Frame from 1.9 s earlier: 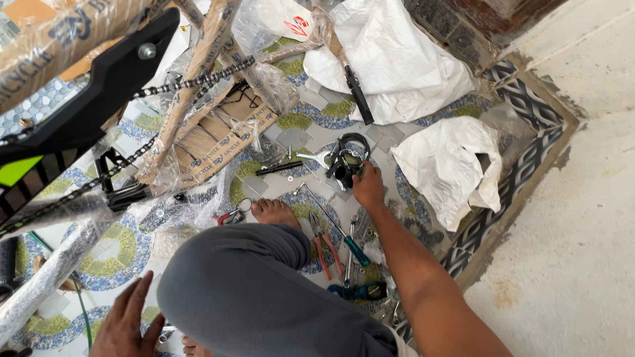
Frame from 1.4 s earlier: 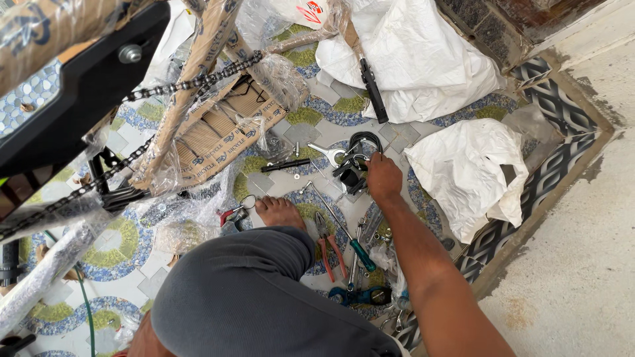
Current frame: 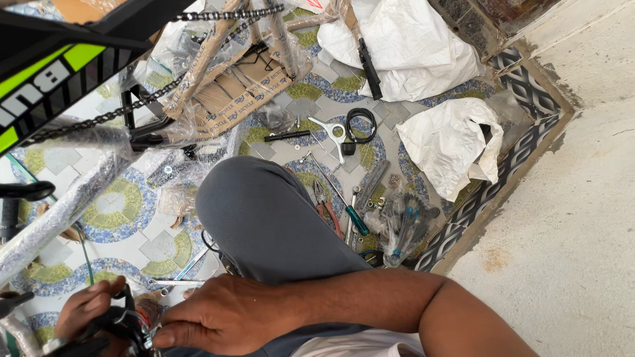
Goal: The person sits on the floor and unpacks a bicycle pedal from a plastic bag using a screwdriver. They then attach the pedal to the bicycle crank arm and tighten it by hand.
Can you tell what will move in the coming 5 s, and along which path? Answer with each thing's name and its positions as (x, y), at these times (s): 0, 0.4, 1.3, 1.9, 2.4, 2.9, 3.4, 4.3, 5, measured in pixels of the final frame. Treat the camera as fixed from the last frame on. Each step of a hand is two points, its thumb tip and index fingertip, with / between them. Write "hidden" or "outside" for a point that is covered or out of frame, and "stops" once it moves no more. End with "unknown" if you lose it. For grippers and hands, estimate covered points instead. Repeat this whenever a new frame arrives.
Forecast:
black brake caliper: (117, 325) (125, 316) outside outside outside (106, 350) (145, 308) (146, 300) hidden
left hand: (109, 318)/(102, 295) (102, 343)/(70, 290) outside outside/(63, 341) outside/(73, 336) outside/(71, 314) outside/(87, 293) outside/(89, 286) (205, 286)/(133, 247)
right hand: (163, 347)/(177, 338) (169, 340)/(180, 320) (177, 353)/(182, 343) (170, 353)/(165, 346) (181, 328)/(188, 331) (184, 330)/(176, 322) (203, 288)/(209, 280) (209, 268)/(212, 271) (198, 223)/(216, 224)

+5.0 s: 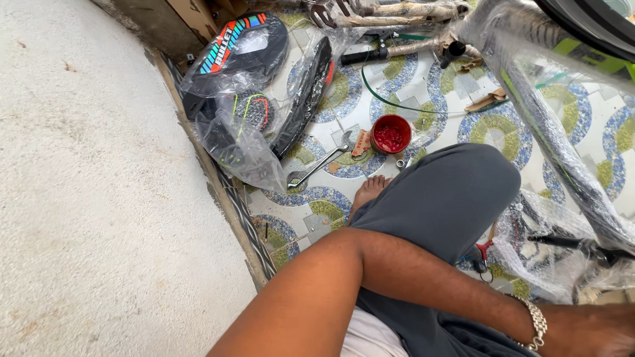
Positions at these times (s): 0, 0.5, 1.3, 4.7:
left hand: outside (569, 355)/(585, 269) (522, 228)/(529, 188) (223, 5)/(201, 9)

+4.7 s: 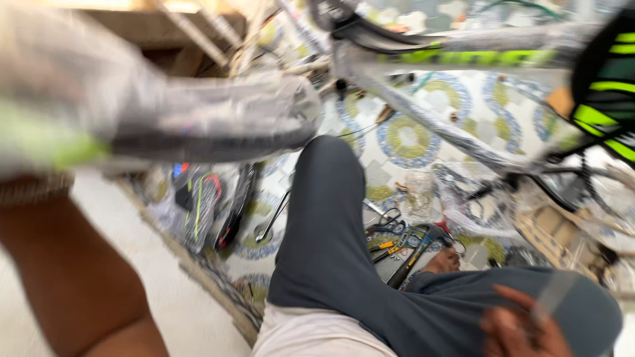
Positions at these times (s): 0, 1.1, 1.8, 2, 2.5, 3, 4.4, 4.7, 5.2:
long screwdriver with green handle: hidden (451, 251) (458, 234) (419, 235) (434, 316) (392, 271) (383, 285) (382, 284) (372, 282)
black mudguard in clear plastic bag: (179, 119) (308, 206) (297, 206) (272, 203) (255, 196) (252, 207) (251, 207) (245, 207) (226, 202)
left hand: (124, 123)/(107, 131) (218, 168)/(204, 166) (379, 253)/(390, 199) (348, 201)/(332, 155) (342, 178)/(302, 155) (335, 196)/(315, 181) (329, 207)/(316, 197) (327, 209)/(314, 197) (323, 204)/(314, 191)

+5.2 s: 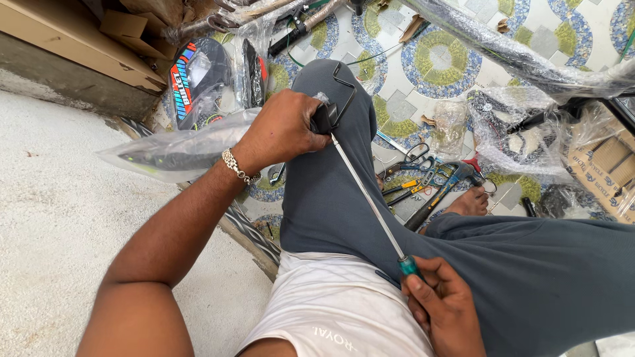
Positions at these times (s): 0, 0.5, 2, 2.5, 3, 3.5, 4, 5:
long screwdriver with green handle: (382, 223) (384, 220) (379, 213) (380, 213) (381, 216) (372, 219) (385, 210) (385, 216)
black mudguard in clear plastic bag: (218, 144) (221, 141) (266, 131) (266, 133) (265, 139) (260, 133) (259, 132) (246, 138)
left hand: (327, 142)/(316, 128) (331, 147)/(332, 129) (320, 141)/(313, 95) (317, 143)/(314, 112) (314, 145)/(311, 130) (309, 143)/(306, 129) (311, 143)/(308, 129) (319, 144)/(322, 126)
right hand: (411, 278)/(410, 265) (401, 283)/(402, 252) (401, 268)/(416, 249) (403, 270)/(417, 252) (401, 271)/(410, 246) (399, 276)/(394, 252) (403, 273)/(394, 236) (403, 268)/(401, 239)

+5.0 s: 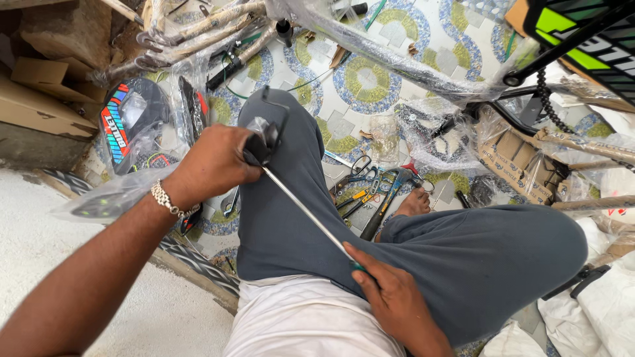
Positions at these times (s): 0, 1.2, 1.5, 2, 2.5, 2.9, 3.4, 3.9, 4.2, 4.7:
long screwdriver with green handle: (322, 228) (352, 286) stops
black mudguard in clear plastic bag: (179, 174) (286, 215) (289, 216) (296, 217) (285, 225) (294, 225) (209, 141) outside outside (443, 112)
left hand: (257, 167)/(256, 150) (331, 167)/(354, 141) (335, 169)/(347, 151) (363, 181)/(370, 148) (329, 194)/(337, 199) (326, 183)/(313, 200) outside unknown
right hand: (355, 272)/(349, 244) (354, 224)/(357, 206) (369, 219)/(368, 218) (386, 218)/(363, 194) (356, 209)/(352, 211) (353, 209)/(343, 205) (433, 200)/(409, 167) (384, 167)/(405, 125) (380, 123)/(527, 44) (393, 141)/(454, 89)

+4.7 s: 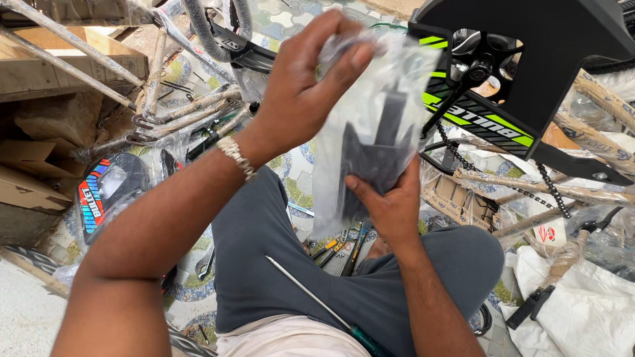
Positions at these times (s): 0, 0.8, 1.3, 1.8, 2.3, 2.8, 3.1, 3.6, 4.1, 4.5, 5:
black mudguard in clear plastic bag: (375, 154) (331, 188) (331, 193) (325, 199) (313, 210) (311, 219) (307, 227) (294, 230) (268, 241) (285, 246) (285, 240)
left hand: (368, 62)/(364, 39) (307, 165)/(312, 142) (314, 174)/(293, 134) (297, 181)/(289, 179) (302, 209)/(310, 153) (293, 195)/(302, 200) (296, 219)/(303, 215) (286, 209)/(292, 204) (244, 212)/(248, 200) (242, 232)/(241, 219) (256, 217)/(246, 222)
right hand: (348, 179)/(387, 140) (321, 213)/(344, 191) (320, 217)/(343, 197) (318, 226)/(340, 205) (317, 236)/(333, 213) (318, 250)/(326, 216) (317, 256)/(319, 222) (324, 251)/(310, 221) (312, 256)/(302, 241) (300, 247)/(306, 234) (303, 251)/(322, 240)

